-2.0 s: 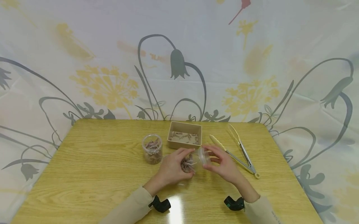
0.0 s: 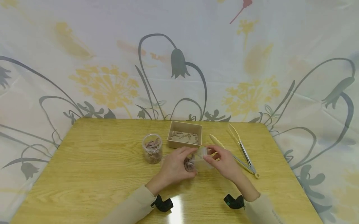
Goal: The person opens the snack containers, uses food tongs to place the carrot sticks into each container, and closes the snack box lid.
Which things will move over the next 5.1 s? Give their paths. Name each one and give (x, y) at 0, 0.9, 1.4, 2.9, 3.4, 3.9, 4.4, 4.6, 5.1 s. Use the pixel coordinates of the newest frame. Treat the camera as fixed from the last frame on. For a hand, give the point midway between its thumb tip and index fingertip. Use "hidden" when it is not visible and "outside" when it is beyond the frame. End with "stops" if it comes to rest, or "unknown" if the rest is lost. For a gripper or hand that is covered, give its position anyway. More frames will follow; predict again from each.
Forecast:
clear plastic snack jar: (192, 162) (192, 161) (194, 161) (198, 161) stops
left hand: (198, 160) (198, 160) (199, 159) (171, 161) (147, 158) (144, 151) (149, 150) (151, 150) (154, 148)
right hand: (205, 151) (206, 155) (206, 152) (200, 148) (204, 149) (176, 165) (166, 166) (167, 166) (168, 166)

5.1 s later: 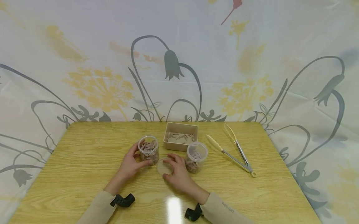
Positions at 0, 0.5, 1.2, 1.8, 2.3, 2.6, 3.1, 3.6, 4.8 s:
clear plastic snack jar: (149, 151) (147, 152) (142, 159) (142, 164) (145, 166) (145, 167) (148, 167) stops
round translucent jar lid: (165, 166) (164, 170) (163, 166) (162, 161) (159, 161) (160, 162) stops
left hand: (150, 150) (149, 151) (144, 157) (148, 165) (152, 167) (152, 168) (154, 166) stops
right hand: (165, 167) (163, 171) (163, 163) (162, 159) (159, 160) (159, 160) (162, 158) (162, 158) (161, 161)

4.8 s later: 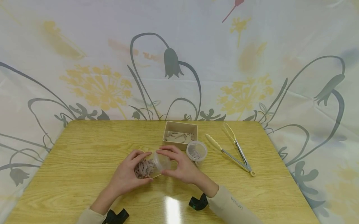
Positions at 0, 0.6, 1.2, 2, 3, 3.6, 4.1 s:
right hand: (160, 161) (160, 157) (160, 163) (161, 153) (160, 164) (160, 161) (159, 158)

